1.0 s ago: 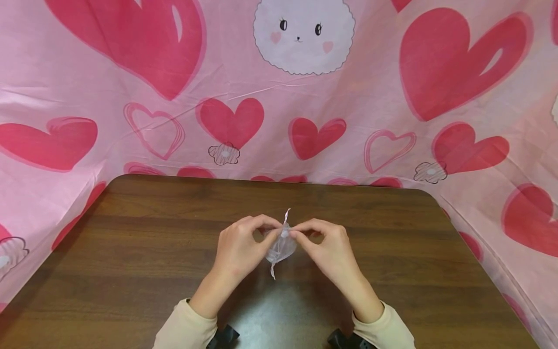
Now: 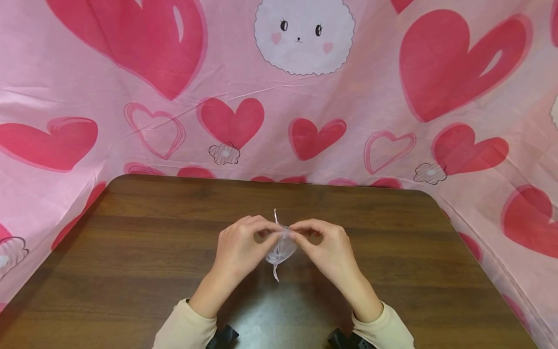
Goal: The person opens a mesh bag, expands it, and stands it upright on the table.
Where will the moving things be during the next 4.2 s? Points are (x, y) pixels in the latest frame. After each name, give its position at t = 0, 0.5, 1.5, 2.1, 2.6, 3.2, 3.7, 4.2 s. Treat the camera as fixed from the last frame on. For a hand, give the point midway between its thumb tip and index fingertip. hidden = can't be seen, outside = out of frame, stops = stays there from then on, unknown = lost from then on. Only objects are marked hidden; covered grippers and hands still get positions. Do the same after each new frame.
left hand: (282, 234) (278, 236) (276, 233) (283, 236) (279, 233) (270, 232) (279, 233) (275, 234)

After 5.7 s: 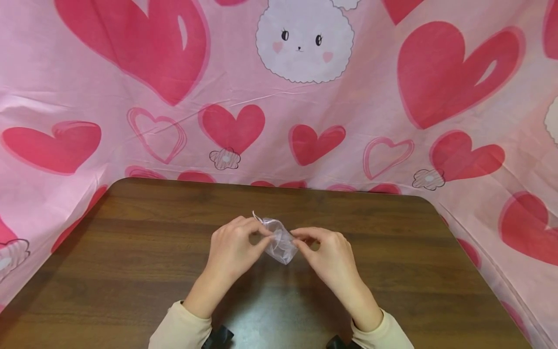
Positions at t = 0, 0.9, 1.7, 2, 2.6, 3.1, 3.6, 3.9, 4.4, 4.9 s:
white mesh drawstring bag: (280, 243) (281, 251) (278, 240) (279, 238) (280, 251) (280, 242) (283, 253) (280, 249) (282, 244) (285, 256)
left hand: (272, 238) (275, 241) (266, 229) (269, 233) (279, 243) (272, 235) (282, 245) (275, 241) (272, 238) (284, 246)

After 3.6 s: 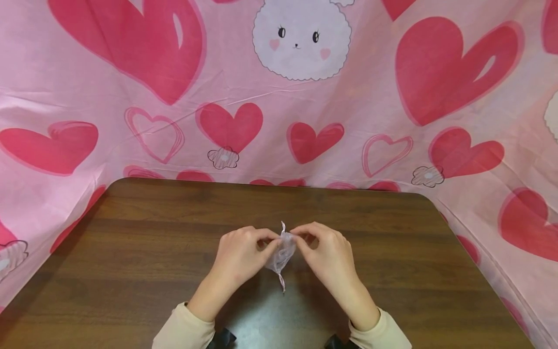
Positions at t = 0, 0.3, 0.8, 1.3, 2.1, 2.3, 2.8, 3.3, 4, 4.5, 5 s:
white mesh drawstring bag: (282, 252) (278, 248) (280, 243) (284, 255) (278, 245) (279, 244) (285, 242) (281, 241) (279, 243) (274, 230) (280, 227)
left hand: (280, 244) (274, 240) (271, 237) (283, 245) (272, 235) (272, 234) (280, 241) (272, 234) (272, 233) (259, 221) (261, 223)
right hand: (293, 238) (288, 243) (294, 241) (293, 241) (291, 247) (291, 248) (301, 244) (293, 240) (290, 240) (299, 230) (300, 226)

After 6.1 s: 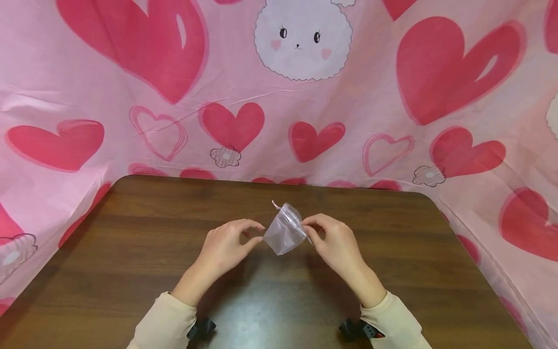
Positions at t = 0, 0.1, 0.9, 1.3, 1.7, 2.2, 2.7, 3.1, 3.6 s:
white mesh drawstring bag: (285, 231) (285, 236) (288, 257) (289, 257) (289, 262) (280, 272) (280, 276) (281, 273) (277, 270)
left hand: (261, 236) (260, 237) (275, 236) (282, 240) (283, 242) (279, 257) (269, 261) (276, 264) (274, 251)
right hand: (304, 229) (301, 233) (300, 249) (298, 245) (293, 247) (292, 266) (295, 264) (293, 256) (290, 265)

